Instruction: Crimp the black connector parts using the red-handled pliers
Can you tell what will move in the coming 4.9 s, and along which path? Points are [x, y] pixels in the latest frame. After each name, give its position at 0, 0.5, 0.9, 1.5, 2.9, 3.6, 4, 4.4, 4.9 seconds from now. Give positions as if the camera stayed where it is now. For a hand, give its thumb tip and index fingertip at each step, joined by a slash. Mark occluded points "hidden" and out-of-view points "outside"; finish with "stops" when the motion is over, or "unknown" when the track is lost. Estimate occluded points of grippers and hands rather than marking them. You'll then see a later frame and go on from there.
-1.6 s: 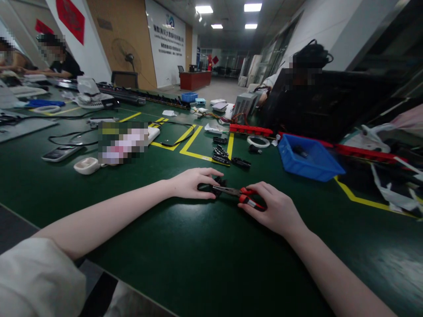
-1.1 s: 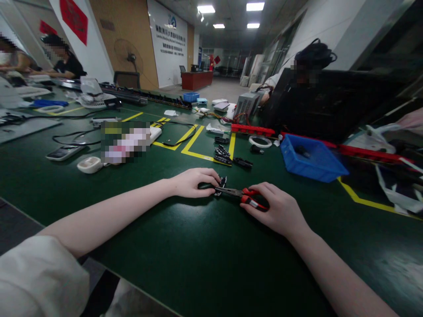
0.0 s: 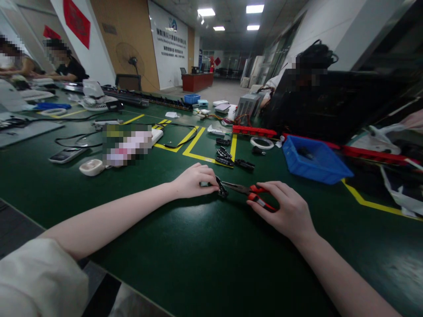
left hand: [217, 188]/[216, 189] [218, 195]/[224, 188] [220, 196]/[219, 187] [219, 199]/[217, 187] [219, 197]/[218, 187] [219, 195]/[217, 187] [219, 196]/[217, 187] [220, 202]/[220, 190] [223, 202]/[223, 195]
right hand: [252, 201]/[257, 185] [251, 201]/[254, 184] [251, 202]/[253, 188] [247, 204]/[249, 192] [249, 203]/[251, 189] [249, 204]/[250, 189] [255, 201]/[250, 186] [259, 200]/[253, 188] [257, 204]/[254, 195]

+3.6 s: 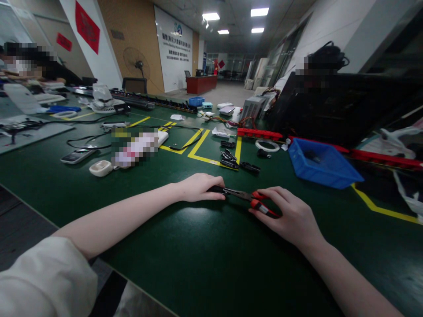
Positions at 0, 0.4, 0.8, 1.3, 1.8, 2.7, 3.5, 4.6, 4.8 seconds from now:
black connector part: [217, 190] [217, 191] [219, 196] [221, 198] stops
left hand: [224, 198]/[221, 190] [224, 199]/[222, 190] [225, 205]/[225, 193] [228, 205]/[228, 198] [227, 211]/[230, 195] [228, 210]/[230, 196] [228, 213]/[221, 198] [229, 210]/[222, 200] [229, 207]/[223, 200]
right hand: [255, 208]/[256, 193] [261, 205]/[255, 189] [265, 204]/[258, 191] [263, 208]/[259, 199] [261, 209]/[258, 202] [260, 211]/[259, 206] [260, 212]/[258, 207] [261, 209]/[258, 202] [261, 210]/[258, 202]

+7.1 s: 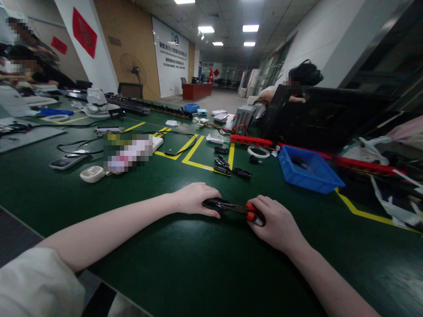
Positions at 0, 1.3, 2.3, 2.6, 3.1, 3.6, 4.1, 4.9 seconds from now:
right hand: [250, 215]/[247, 208] [251, 215]/[247, 207] [256, 214]/[245, 198] [252, 213]/[246, 201] [252, 214]/[247, 207] [243, 216]/[244, 200] [241, 214]/[248, 209] [242, 213]/[250, 211]

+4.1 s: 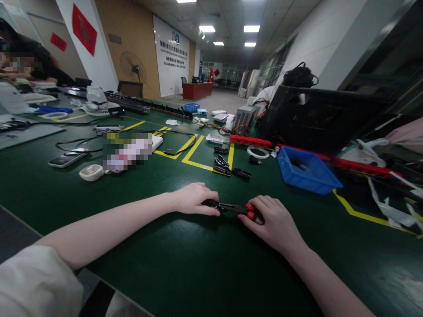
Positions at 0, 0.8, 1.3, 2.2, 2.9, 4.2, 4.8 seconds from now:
left hand: [219, 215]/[215, 207] [221, 212]/[214, 206] [220, 217]/[215, 205] [216, 224]/[215, 205] [216, 223]/[216, 205] [218, 220]/[215, 203] [219, 218]/[218, 201]

